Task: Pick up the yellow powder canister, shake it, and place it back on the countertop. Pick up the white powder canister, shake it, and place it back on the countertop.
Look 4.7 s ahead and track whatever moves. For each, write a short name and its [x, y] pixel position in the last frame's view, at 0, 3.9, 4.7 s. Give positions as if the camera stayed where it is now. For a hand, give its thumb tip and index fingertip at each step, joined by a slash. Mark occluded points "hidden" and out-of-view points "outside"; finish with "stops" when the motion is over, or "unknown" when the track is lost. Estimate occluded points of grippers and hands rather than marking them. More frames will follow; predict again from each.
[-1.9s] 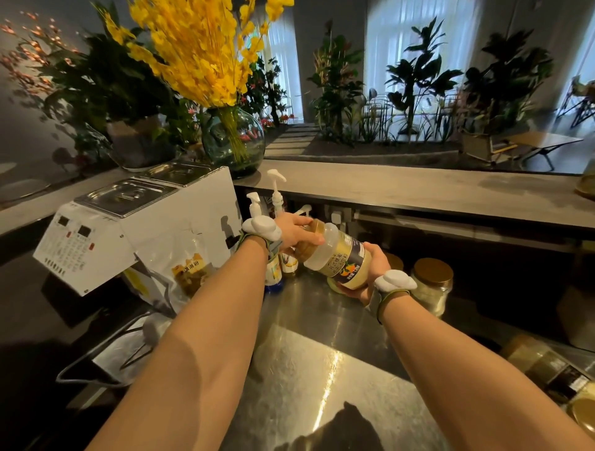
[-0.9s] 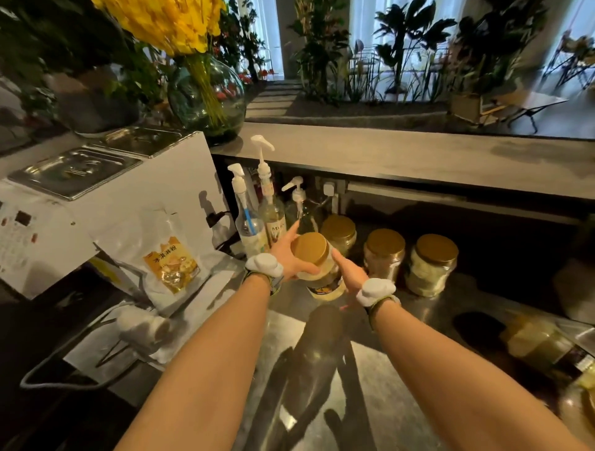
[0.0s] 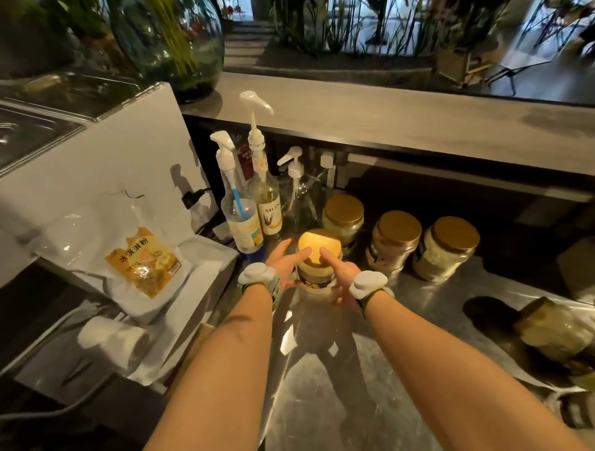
yellow powder canister with gold lid: [318, 262] [455, 413] [455, 413]
white powder canister with gold lid: [576, 409] [380, 244] [383, 232]
left hand: [313, 246]/[298, 241] [401, 241]/[357, 234] [374, 204]/[343, 171]
right hand: [319, 249]/[329, 266] [420, 242]/[381, 245] [431, 223]/[402, 232]

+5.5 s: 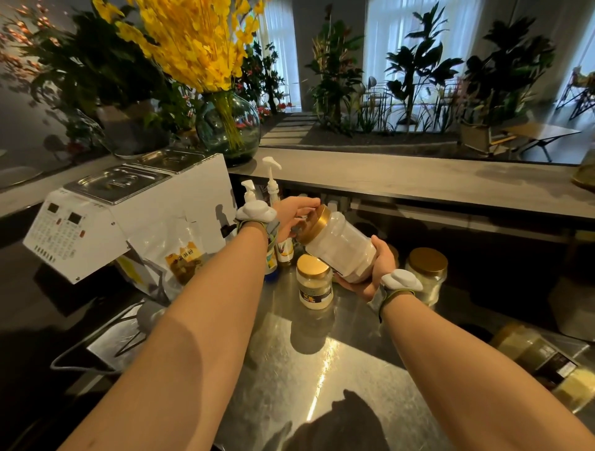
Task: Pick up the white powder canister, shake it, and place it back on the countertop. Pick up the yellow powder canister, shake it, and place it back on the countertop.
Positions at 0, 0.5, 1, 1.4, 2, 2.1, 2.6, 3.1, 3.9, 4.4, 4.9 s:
white powder canister with gold lid: [338, 244] [340, 249] [344, 254] [344, 255] [343, 257] [342, 258] [348, 254] [365, 261] [372, 300] stops
left hand: [322, 204]/[314, 212] [325, 209]/[314, 214] [326, 232]/[328, 214] [327, 219]/[313, 219] [329, 228]/[322, 226] [329, 231]/[320, 233] [336, 232]/[327, 224] [345, 220]/[338, 233] [372, 284]/[363, 280] [368, 279]/[350, 287] [401, 336]/[390, 339]
right hand: [370, 237]/[350, 244] [372, 241]/[354, 247] [375, 244]/[355, 251] [376, 245]/[357, 253] [375, 248]/[357, 255] [373, 249]/[355, 256] [379, 248]/[359, 255] [395, 264]/[374, 267] [387, 279]/[371, 295] [386, 288]/[374, 297] [424, 322]/[425, 336]

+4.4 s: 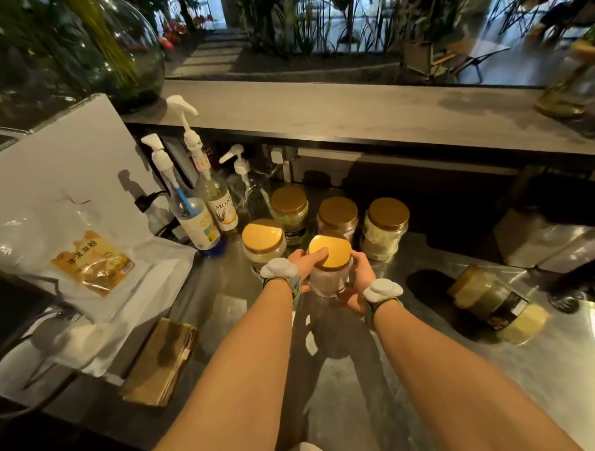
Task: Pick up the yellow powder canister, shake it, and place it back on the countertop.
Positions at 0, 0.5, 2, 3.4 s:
yellow powder canister with gold lid: [498, 304] [498, 304] [523, 309] [382, 272]
left hand: [327, 246]/[307, 253] [368, 305]/[355, 305] [493, 288]/[474, 284] [364, 277]/[361, 286]
right hand: [348, 253]/[335, 265] [390, 284]/[389, 294] [546, 328]/[543, 318] [398, 278]/[388, 290]

